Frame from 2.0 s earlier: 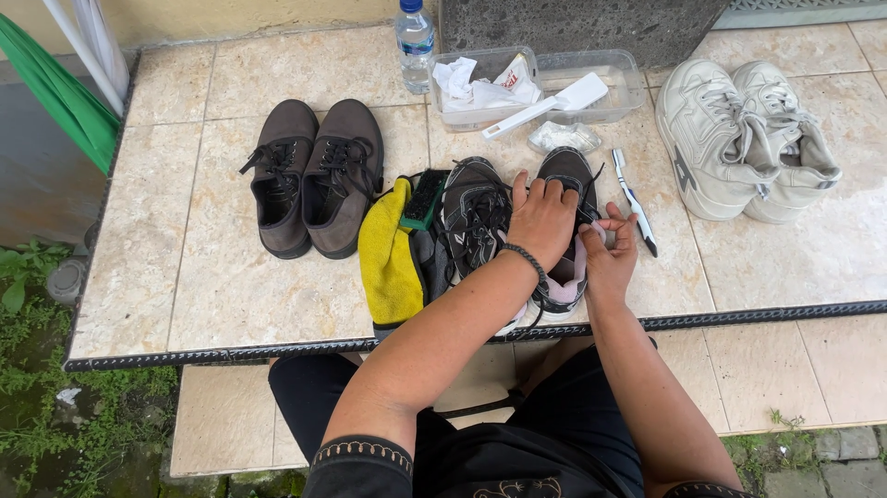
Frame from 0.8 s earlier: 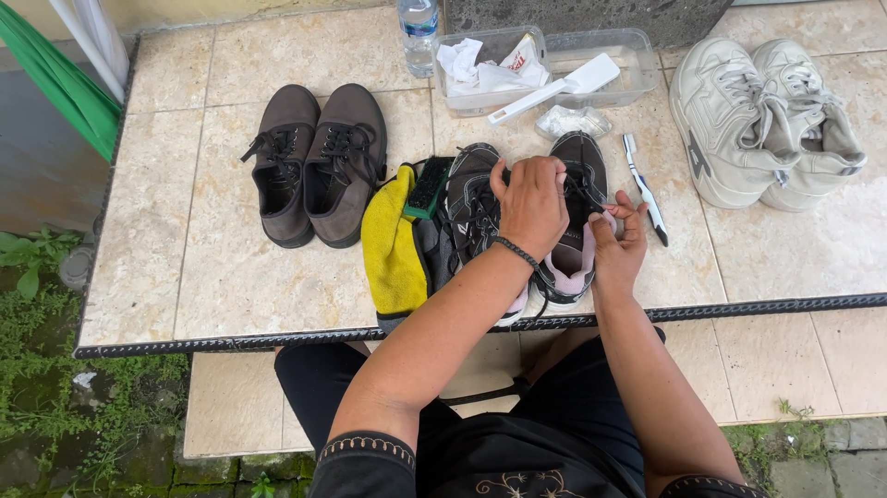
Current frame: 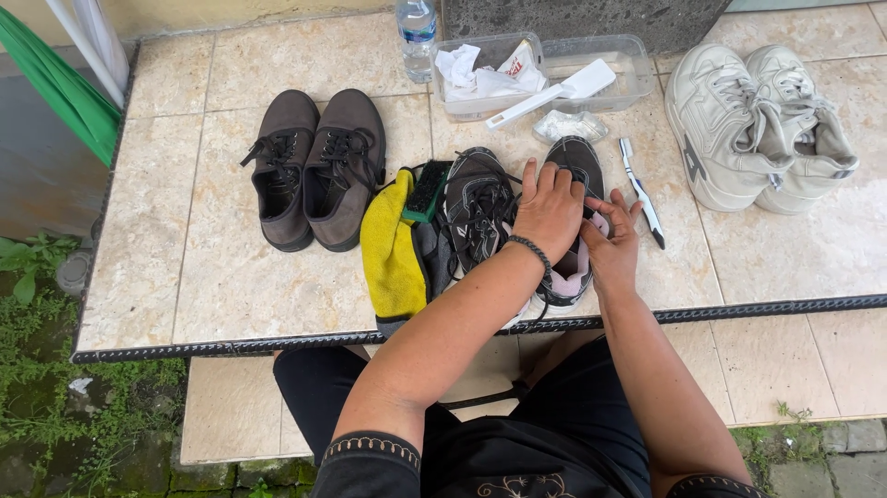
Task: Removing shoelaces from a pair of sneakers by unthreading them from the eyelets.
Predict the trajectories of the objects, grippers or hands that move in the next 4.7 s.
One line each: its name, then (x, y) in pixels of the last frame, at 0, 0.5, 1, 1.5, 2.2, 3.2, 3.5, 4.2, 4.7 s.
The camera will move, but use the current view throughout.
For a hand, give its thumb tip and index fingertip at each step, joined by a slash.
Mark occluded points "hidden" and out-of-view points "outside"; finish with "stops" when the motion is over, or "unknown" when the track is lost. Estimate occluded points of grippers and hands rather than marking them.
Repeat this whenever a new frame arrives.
left hand: (570, 197)/(570, 197) (571, 195)/(571, 189) (568, 195)/(572, 195) (565, 197)/(571, 194) (565, 196)/(570, 193) (576, 193)/(585, 185) (580, 190)/(580, 182) (576, 204)/(574, 200) (573, 215)/(572, 202)

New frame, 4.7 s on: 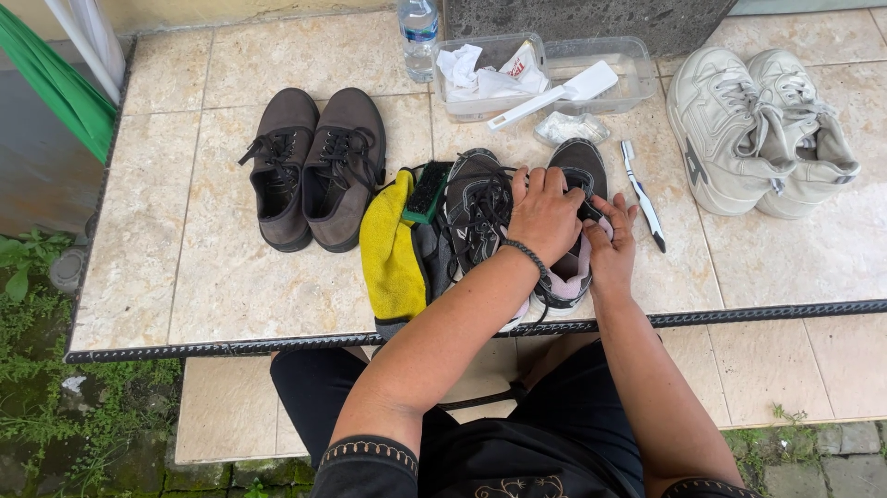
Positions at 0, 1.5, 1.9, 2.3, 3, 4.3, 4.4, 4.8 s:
black shoelace: (585, 205) (565, 185) (564, 184) (587, 180) (604, 215) (570, 198) stops
left hand: (574, 218)/(573, 204) (529, 169)/(531, 165) (528, 173)/(531, 168) (535, 170)/(535, 164) (574, 210)/(567, 185) (548, 199)/(557, 173) (550, 199)/(557, 173) (546, 197)/(554, 187)
right hand: (587, 224)/(596, 199) (589, 205)/(591, 183) (571, 189)/(573, 183) (659, 142)/(664, 126) (644, 173)/(655, 165) (606, 234)/(580, 185) (608, 235)/(583, 186) (588, 206)/(581, 186)

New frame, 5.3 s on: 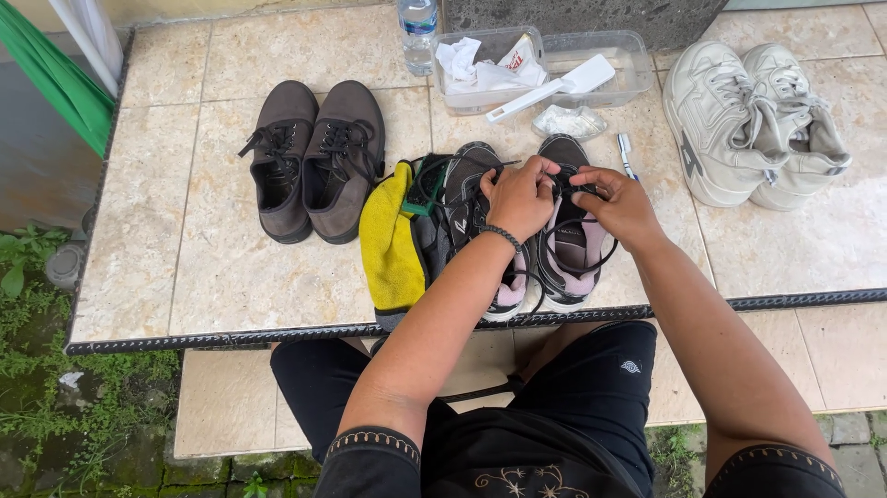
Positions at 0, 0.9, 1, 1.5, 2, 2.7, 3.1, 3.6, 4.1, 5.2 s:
black shoelace: (567, 190) (566, 190) (567, 189) (566, 192) (575, 188) (566, 191) (587, 187) (568, 190) (581, 186) (565, 186)
right hand: (577, 203)/(569, 180) (574, 195)/(573, 187) (579, 194)/(576, 186) (567, 198)/(568, 187) (592, 177)/(591, 178) (569, 190)/(571, 188) (617, 169)/(626, 172) (564, 190)/(569, 186) (634, 186)/(640, 188) (568, 195)/(571, 187)

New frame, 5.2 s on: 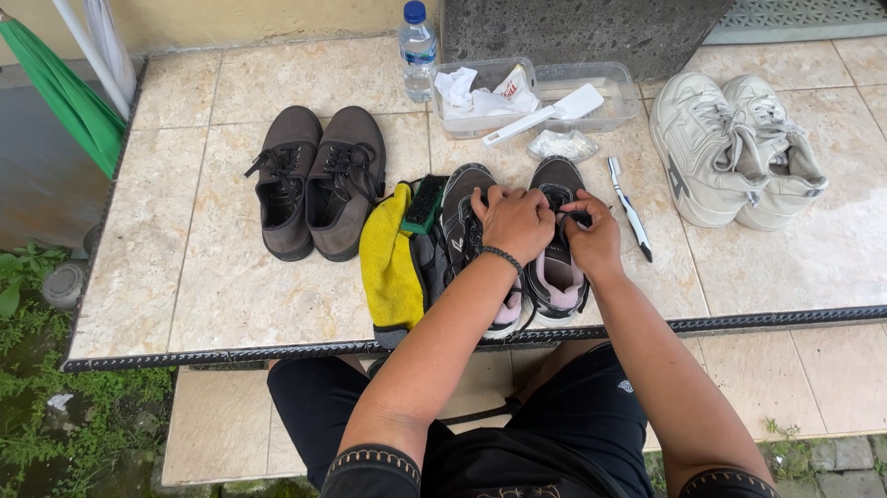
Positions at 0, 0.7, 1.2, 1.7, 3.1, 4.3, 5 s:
left hand: (542, 204)/(546, 209) (515, 182)/(515, 159) (557, 216)/(553, 217) (553, 216)/(545, 209) (544, 211)/(540, 209) stops
right hand: (563, 217)/(565, 209) (568, 212)/(567, 209) (574, 213)/(572, 208) (606, 216)/(603, 211) (559, 211)/(559, 212) stops

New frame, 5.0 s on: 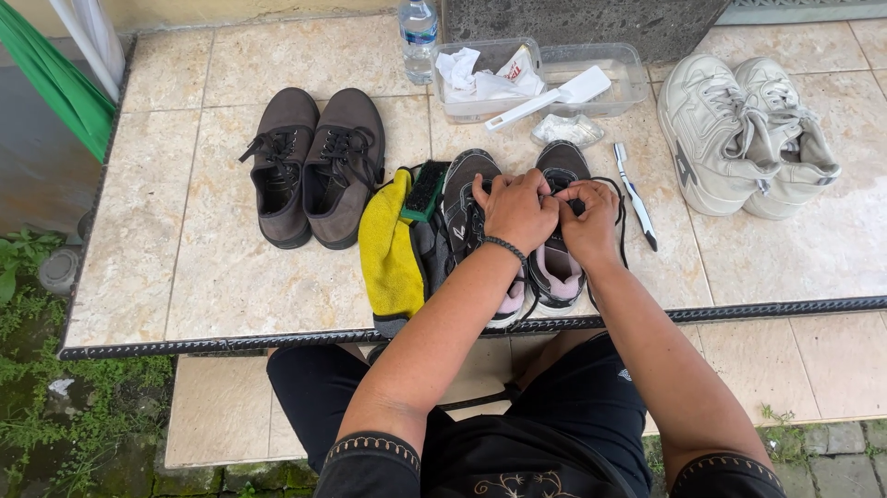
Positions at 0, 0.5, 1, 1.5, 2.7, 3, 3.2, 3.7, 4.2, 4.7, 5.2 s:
left hand: (546, 201)/(543, 198) (545, 197)/(542, 196) (548, 198)/(543, 197) (546, 200)/(539, 193) (539, 193)/(544, 193) (562, 193)/(559, 193) (557, 195)/(551, 195) stops
right hand: (559, 202)/(559, 201) (617, 194)/(615, 194) (552, 200)/(559, 194) (554, 203)/(557, 201) (564, 202)/(562, 199) (577, 200)/(569, 202) (574, 202)/(565, 202) (557, 198)/(559, 199) stops

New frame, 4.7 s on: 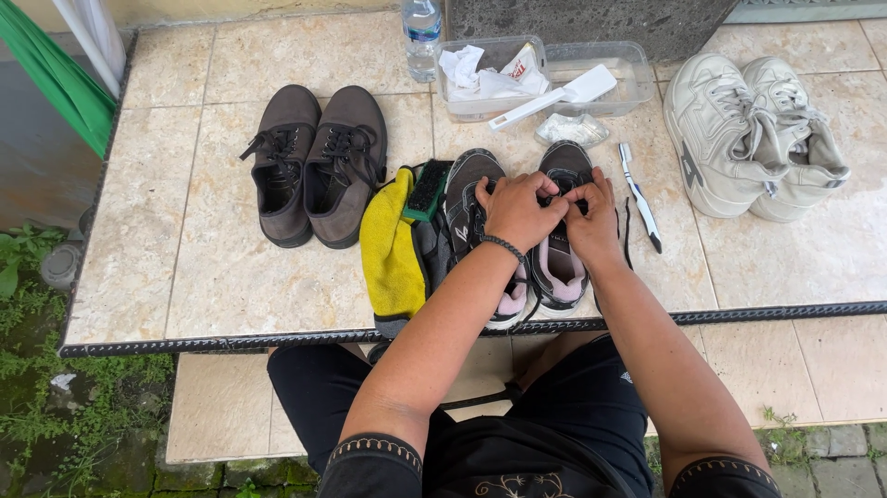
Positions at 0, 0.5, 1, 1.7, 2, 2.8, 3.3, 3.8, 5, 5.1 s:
black shoelace: (567, 195) (565, 197) (566, 195) (587, 196) (602, 191) (577, 196) (575, 183) (559, 189) (565, 193) (566, 193)
left hand: (560, 201)/(553, 197) (556, 200)/(552, 197) (553, 196)/(552, 196) (554, 199)/(553, 196) (554, 199)/(552, 197) (557, 196)/(553, 197) (561, 190)/(559, 174) (539, 169)/(544, 175) (565, 202)/(552, 190) (558, 198)/(553, 188)
right hand: (565, 201)/(565, 201) (564, 198)/(562, 198) (565, 203)/(565, 201) (597, 190)/(598, 191) (626, 184)/(645, 172) (563, 202)/(565, 193) (586, 170)/(579, 190) (574, 184)/(581, 162) (567, 191)/(565, 185) (569, 189)/(565, 185)

